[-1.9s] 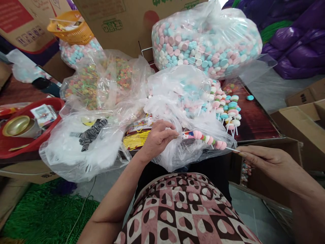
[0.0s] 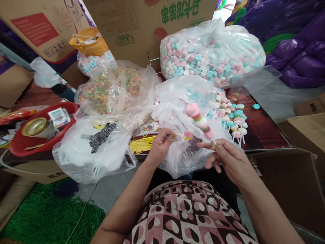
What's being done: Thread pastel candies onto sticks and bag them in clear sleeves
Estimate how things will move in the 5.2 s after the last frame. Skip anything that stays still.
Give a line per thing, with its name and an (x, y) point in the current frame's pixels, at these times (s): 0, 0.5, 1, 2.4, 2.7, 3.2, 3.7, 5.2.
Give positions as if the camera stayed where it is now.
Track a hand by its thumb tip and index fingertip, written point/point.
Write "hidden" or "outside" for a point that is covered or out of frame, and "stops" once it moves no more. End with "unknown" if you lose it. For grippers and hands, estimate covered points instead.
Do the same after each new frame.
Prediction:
pastel candy skewer: (201, 122) (208, 141) (210, 147) (216, 158) (215, 155) (217, 151) (227, 110) (210, 145)
clear printed candy sleeve: (184, 136) (180, 135) (184, 141) (189, 150) (189, 148) (189, 144) (192, 143) (184, 139)
left hand: (175, 135)/(174, 137) (170, 136)/(171, 136) (175, 138)/(176, 140) (180, 144)/(182, 146) (180, 141)/(182, 143) (179, 138)/(181, 139) (183, 140)/(183, 142) (175, 137)/(176, 137)
right hand: (214, 144)/(210, 149) (229, 157)/(223, 161) (241, 163)/(236, 167) (252, 165)/(247, 173) (252, 164)/(244, 170) (249, 163)/(244, 168) (231, 147)/(227, 148) (235, 163)/(230, 167)

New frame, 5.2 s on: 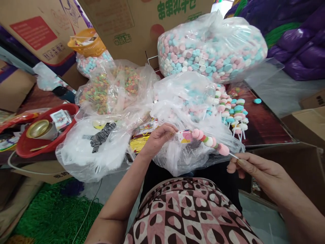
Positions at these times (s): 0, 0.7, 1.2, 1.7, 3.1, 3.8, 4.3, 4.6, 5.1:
pastel candy skewer: (210, 142) (211, 144) (214, 146) (212, 144) (200, 148) (196, 139) (194, 136) (192, 136) (185, 134)
clear printed candy sleeve: (183, 136) (186, 139) (188, 141) (187, 140) (186, 142) (176, 122) (172, 122) (167, 122) (160, 118)
left hand: (173, 134)/(175, 135) (175, 137)/(177, 138) (178, 137)/(179, 138) (177, 137)/(179, 138) (179, 132)/(184, 134) (178, 120)/(147, 104) (175, 116)/(159, 123) (170, 114)/(171, 112) (175, 121)/(179, 122)
right hand: (235, 159)/(230, 163) (236, 159)/(230, 160) (243, 160)/(237, 161) (238, 158)/(233, 160) (226, 159)/(220, 160) (221, 155)/(215, 151) (218, 150)/(212, 149) (217, 150)/(210, 148) (206, 153)/(200, 155)

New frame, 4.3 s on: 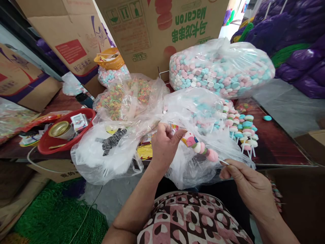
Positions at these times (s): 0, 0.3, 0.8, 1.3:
pastel candy skewer: (202, 148) (200, 148) (194, 146) (189, 146)
clear printed candy sleeve: (182, 133) (177, 132) (172, 129) (174, 129)
left hand: (185, 128)/(169, 133) (181, 126)/(181, 123) (186, 133)/(189, 134) (190, 137)/(189, 131)
right hand: (227, 165)/(220, 163) (225, 164)/(218, 162) (214, 166)/(208, 168) (201, 167)/(197, 169)

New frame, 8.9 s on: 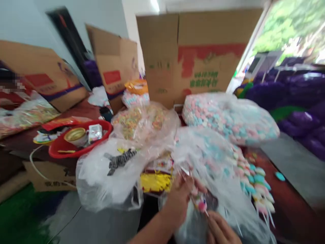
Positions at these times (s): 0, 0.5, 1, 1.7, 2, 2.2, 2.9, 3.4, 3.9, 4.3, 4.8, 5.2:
pastel candy skewer: (197, 197) (192, 188) (187, 179) (202, 176) (202, 179) (198, 180) (195, 181) (199, 176) (196, 173) (204, 180) (203, 179) (212, 180)
clear printed candy sleeve: (191, 184) (185, 175) (179, 167) (199, 165) (196, 167) (192, 169) (189, 171) (193, 164) (193, 163) (202, 171) (201, 170) (214, 174)

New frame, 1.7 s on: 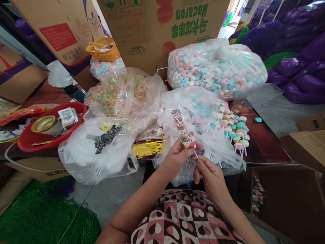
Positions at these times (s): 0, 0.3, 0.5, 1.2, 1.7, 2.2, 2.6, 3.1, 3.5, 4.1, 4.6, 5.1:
pastel candy skewer: (186, 138) (186, 140) (183, 141) (180, 143) (183, 138) (181, 136) (188, 140) (187, 140) (195, 139) (198, 134) (194, 132) (196, 135)
clear printed candy sleeve: (182, 127) (178, 129) (175, 132) (172, 135) (176, 128) (177, 127) (186, 132) (185, 132) (198, 133) (200, 126) (194, 127) (195, 132)
left hand: (196, 147)/(195, 135) (179, 135)/(183, 127) (168, 123)/(174, 123) (170, 125)/(173, 125) (185, 134)/(189, 134) (193, 146)/(192, 134) (201, 156)/(199, 160) (199, 154)/(200, 155) (195, 147)/(195, 142) (195, 146)/(197, 143) (189, 148)/(192, 149) (197, 159)/(200, 161)
right hand: (197, 160)/(189, 157) (198, 160)/(192, 157) (199, 161)/(193, 157) (199, 163)/(192, 161) (197, 160)/(191, 154) (203, 160)/(196, 152) (199, 149)/(194, 147) (198, 150)/(195, 153) (199, 154)/(195, 155) (189, 164)/(188, 169) (194, 162)/(192, 161) (200, 160)/(196, 158)

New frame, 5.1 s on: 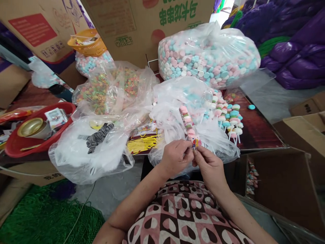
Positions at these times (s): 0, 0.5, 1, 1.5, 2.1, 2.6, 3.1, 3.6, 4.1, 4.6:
pastel candy skewer: (189, 127) (188, 132) (176, 143) (179, 148) (172, 149) (172, 145) (182, 137) (183, 137) (179, 136) (196, 158)
clear printed candy sleeve: (188, 124) (186, 127) (173, 140) (179, 146) (170, 145) (169, 141) (180, 130) (180, 132) (178, 132) (197, 152)
left hand: (191, 151)/(193, 152) (185, 135)/(188, 131) (167, 119)/(171, 120) (175, 131)/(180, 135) (163, 125)/(168, 130) (160, 119)/(167, 124) (186, 145)/(186, 156) (179, 142)/(185, 148) (189, 143)/(192, 142) (195, 178)/(192, 185)
right hand: (193, 151)/(190, 150) (193, 153)/(193, 162) (183, 157)/(185, 163) (181, 157)/(181, 160) (185, 158)/(182, 155) (190, 160)/(187, 157) (186, 156)/(183, 160) (188, 155)/(187, 163) (185, 157)/(190, 176) (200, 147)/(186, 145)

